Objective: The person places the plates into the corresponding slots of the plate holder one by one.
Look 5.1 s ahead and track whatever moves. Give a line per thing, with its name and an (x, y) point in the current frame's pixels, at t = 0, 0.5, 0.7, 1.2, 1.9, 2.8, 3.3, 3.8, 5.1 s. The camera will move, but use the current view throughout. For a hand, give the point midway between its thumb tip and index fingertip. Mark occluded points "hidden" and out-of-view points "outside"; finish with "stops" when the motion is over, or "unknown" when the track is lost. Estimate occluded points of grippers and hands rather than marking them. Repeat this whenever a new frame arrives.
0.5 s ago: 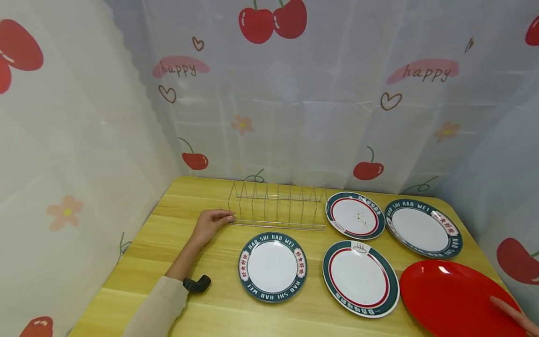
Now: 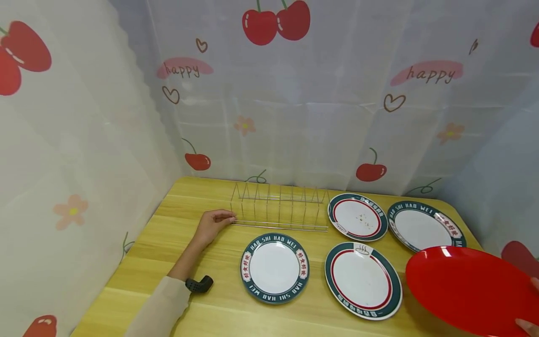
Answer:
red plate: hidden (437, 266) (419, 257) (377, 233) (323, 203) (264, 188) (258, 186) (253, 186) (251, 193)

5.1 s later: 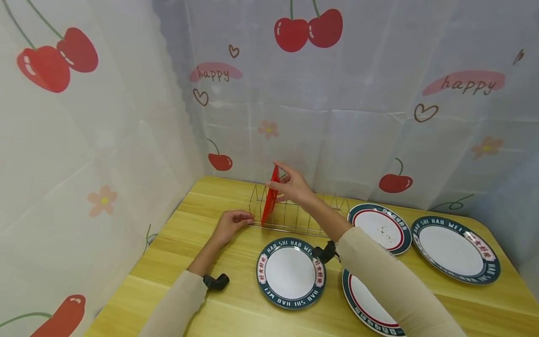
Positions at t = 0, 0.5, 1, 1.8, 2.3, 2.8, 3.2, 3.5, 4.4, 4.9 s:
right hand: (272, 172) (283, 178) (303, 196) (346, 212) (392, 204) (429, 210) (458, 221) (481, 229) (498, 261) (495, 267)

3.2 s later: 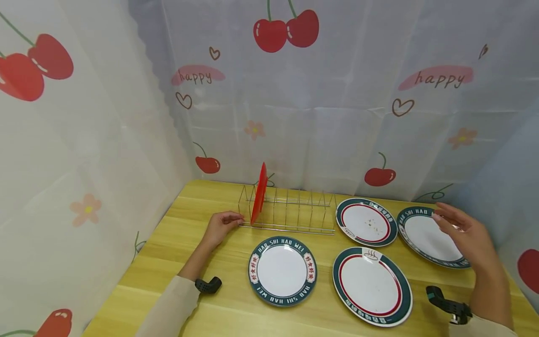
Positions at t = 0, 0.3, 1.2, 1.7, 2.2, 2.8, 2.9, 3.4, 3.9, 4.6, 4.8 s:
large white plate with lettered teal rim: (434, 237) (434, 237) (434, 237) (436, 234) (438, 232) (446, 226) (446, 225) (452, 214) (432, 198) (393, 195) (384, 194)
right hand: (438, 210) (460, 216) (478, 246) (475, 252) (472, 241) (489, 223) (488, 220) (488, 211) (469, 198) (429, 192) (419, 190)

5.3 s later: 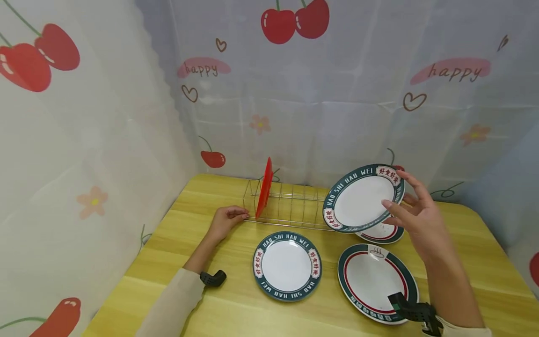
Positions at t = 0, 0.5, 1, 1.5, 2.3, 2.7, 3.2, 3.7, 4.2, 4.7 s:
large white plate with lettered teal rim: (364, 198) (329, 195) (301, 183) (285, 180) (276, 189) stops
right hand: (394, 188) (353, 181) (315, 168) (291, 162) (274, 168) (274, 171) (281, 176) (307, 193) (342, 215) (380, 236)

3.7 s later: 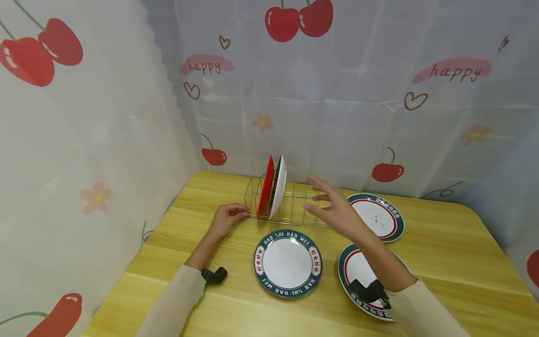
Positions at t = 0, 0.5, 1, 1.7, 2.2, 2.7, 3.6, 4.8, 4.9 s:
teal-rimmed plate with red ring: (364, 278) (364, 278) (364, 278) (364, 278) (364, 278) (384, 288) (384, 281) (377, 251) (376, 245)
right hand: (308, 190) (343, 213) (380, 234) (423, 260) (411, 278) (406, 283) (408, 274) (401, 233) (399, 228)

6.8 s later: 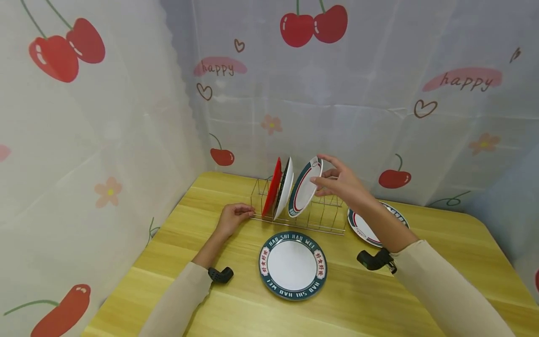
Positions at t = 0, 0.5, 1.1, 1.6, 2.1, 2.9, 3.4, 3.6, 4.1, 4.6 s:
teal-rimmed plate with red ring: (305, 186) (298, 187) (294, 192) stops
right hand: (316, 167) (305, 167) (298, 174) (299, 175) (307, 180) (357, 195) (388, 196) (400, 198) (416, 204) (418, 215)

